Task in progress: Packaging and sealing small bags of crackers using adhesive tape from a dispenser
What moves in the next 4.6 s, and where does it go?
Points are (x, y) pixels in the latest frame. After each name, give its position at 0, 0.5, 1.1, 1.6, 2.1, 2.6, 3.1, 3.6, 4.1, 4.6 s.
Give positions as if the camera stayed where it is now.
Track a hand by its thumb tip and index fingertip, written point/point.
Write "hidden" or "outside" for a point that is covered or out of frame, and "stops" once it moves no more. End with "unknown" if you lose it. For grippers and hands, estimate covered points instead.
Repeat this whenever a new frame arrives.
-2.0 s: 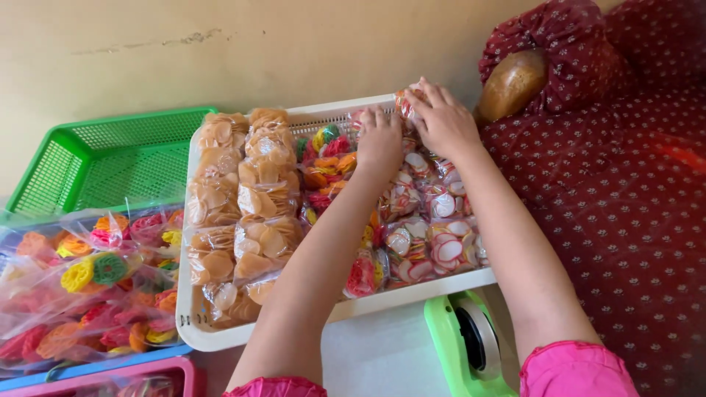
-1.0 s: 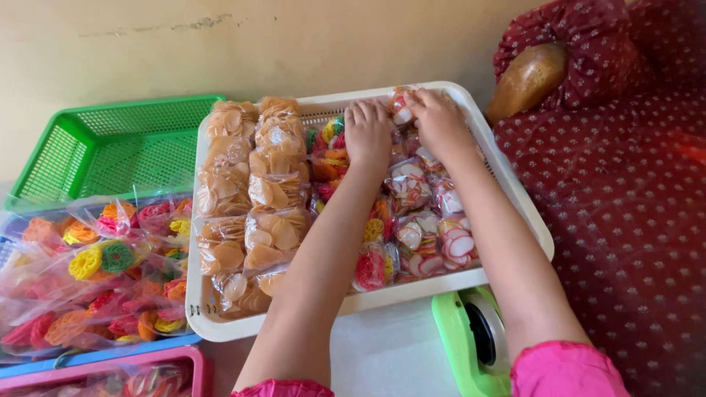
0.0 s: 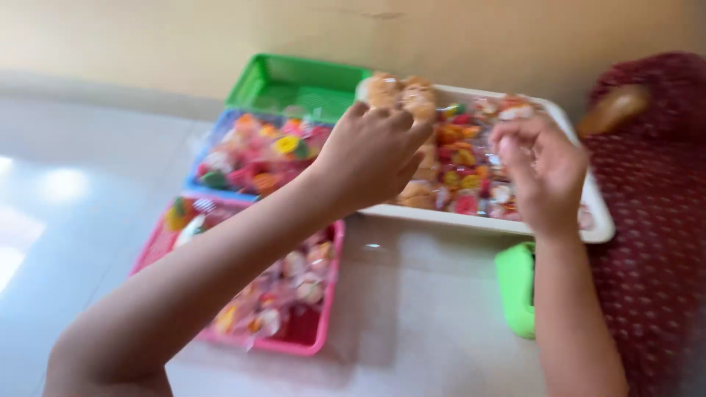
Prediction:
small bag of multicolored round crackers: hidden (338, 308) (338, 308) (314, 308) (335, 337) (369, 396) (349, 377) (350, 382) (342, 373) (338, 351)
left hand: (420, 156)/(425, 129) (329, 351)/(328, 318) (285, 353)/(290, 349) (295, 373)/(311, 361) (281, 367)/(290, 363) outside/(351, 371) (364, 390)/(360, 352) (356, 380)/(355, 354) outside/(339, 337) (340, 368)/(338, 353)
right hand: (505, 135)/(494, 138) (340, 349)/(345, 316) (344, 321)/(341, 322) (317, 295)/(315, 292) (370, 333)/(367, 334) (385, 382)/(386, 376) outside/(366, 380) (370, 385)/(365, 378) (369, 370)/(364, 373) (366, 371)/(363, 366)

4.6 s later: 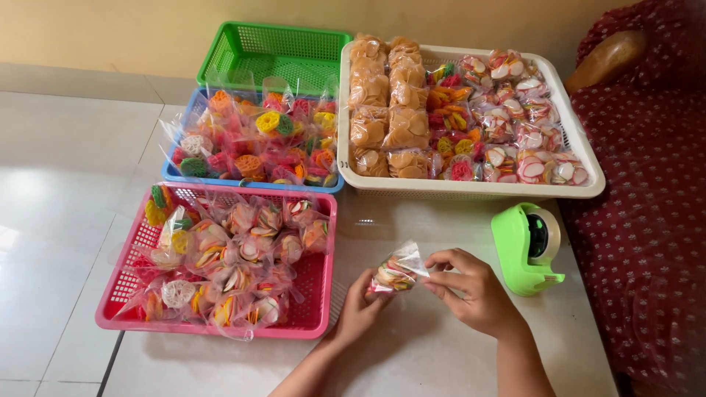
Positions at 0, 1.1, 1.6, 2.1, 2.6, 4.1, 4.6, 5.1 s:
small bag of multicolored round crackers: (397, 272) (389, 289) (398, 292) (393, 298) (385, 296) (384, 308) stops
left hand: (392, 292)/(390, 281) (402, 302)/(394, 266) (383, 284)/(393, 277) (380, 287)/(386, 283) (367, 276)/(373, 284) (381, 282)/(377, 286) (390, 290)/(384, 286) (372, 279)/(373, 281)
right hand: (428, 284)/(425, 280) (405, 292)/(410, 298) (422, 291)/(411, 288) (419, 291)/(413, 289) (392, 311)/(392, 270) (395, 300)/(399, 299) (395, 296)/(393, 296) (399, 297)/(399, 299)

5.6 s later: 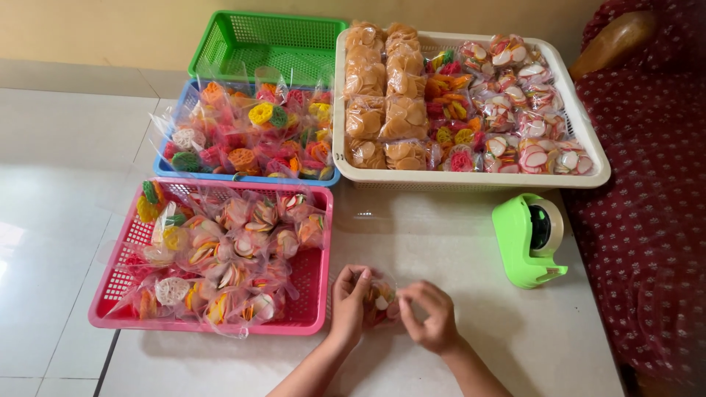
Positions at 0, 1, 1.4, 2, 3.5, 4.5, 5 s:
small bag of multicolored round crackers: (382, 301) (400, 330) (399, 333) (397, 334) (396, 316) stops
left hand: (369, 272)/(372, 276) (408, 313)/(405, 314) (405, 314)/(403, 319) (406, 314)/(405, 318) (393, 295)/(401, 288) (397, 294)/(388, 285) (394, 292)/(385, 292)
right hand: (403, 298)/(398, 299) (410, 304)/(406, 300) (400, 307)/(402, 296) (408, 310)/(404, 297) (405, 283)/(402, 281) (407, 289)/(402, 291) (403, 293)/(401, 291)

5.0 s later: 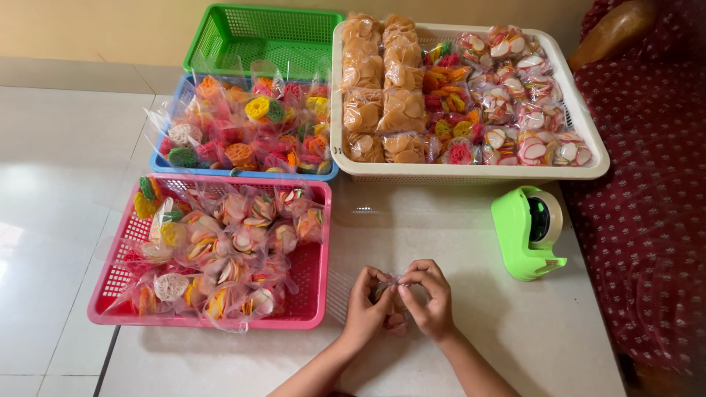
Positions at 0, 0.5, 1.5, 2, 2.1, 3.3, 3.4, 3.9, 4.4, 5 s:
left hand: (394, 285)/(385, 285) (389, 282)/(394, 281) (406, 296)/(406, 279) (404, 298)/(405, 290) (405, 299)/(408, 289) (398, 310)/(397, 296) (399, 309)/(396, 296) (398, 310)/(394, 298) (397, 309)/(393, 298) (398, 311)/(398, 293)
right hand: (403, 286)/(401, 284) (403, 282)/(401, 280) (410, 292)/(405, 291) (411, 303)/(404, 296) (408, 307)/(406, 296) (581, 267)/(581, 258) (572, 260)/(565, 255) (551, 252)/(554, 252) (561, 260)/(558, 266) (551, 276)/(550, 280)

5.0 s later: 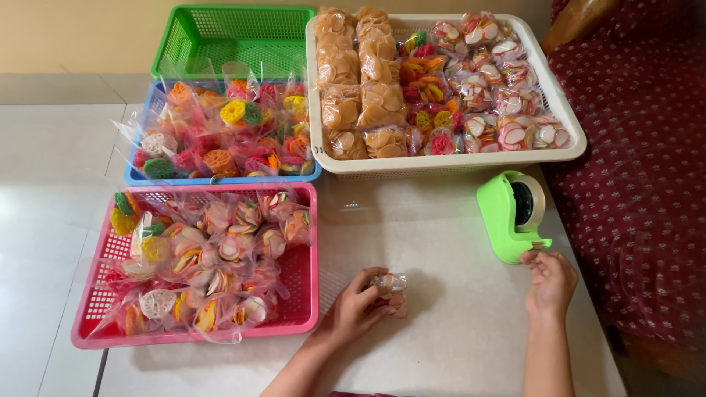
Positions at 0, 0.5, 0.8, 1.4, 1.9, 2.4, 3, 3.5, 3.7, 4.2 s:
strip of clear adhesive tape: hidden hidden hidden hidden hidden hidden (537, 248) (530, 279) (516, 286) (410, 293)
right hand: (539, 258)/(538, 262) (543, 248)/(538, 250) (538, 251)/(539, 265) (532, 253)/(530, 260) (524, 261)/(525, 267) (540, 258)/(535, 264) (536, 254)/(538, 264) (530, 275)/(537, 289) (518, 283)/(516, 282) (408, 305)/(415, 316)

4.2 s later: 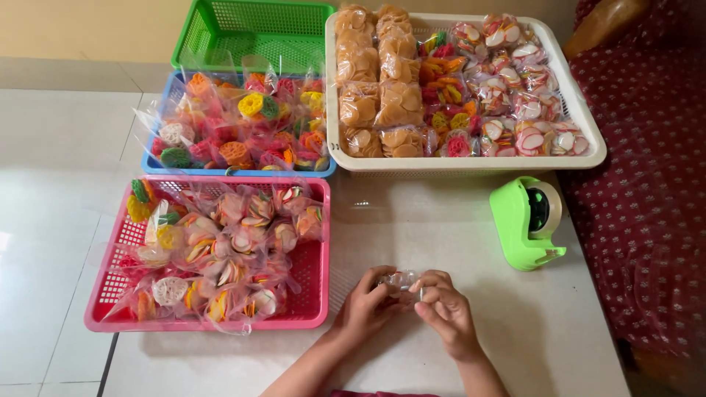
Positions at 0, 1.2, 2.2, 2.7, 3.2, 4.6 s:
strip of clear adhesive tape: (420, 293) (408, 283) (404, 281) hidden hidden hidden
left hand: (404, 303)/(396, 294) (402, 297)/(395, 286) (398, 297)/(395, 281) (401, 294)/(393, 283) (390, 301)/(392, 275) (401, 300)/(394, 294)
right hand: (418, 305)/(425, 316) (410, 299)/(414, 313) (406, 290)/(407, 307) (420, 290)/(422, 304) (410, 278)/(401, 289) (425, 289)/(403, 291)

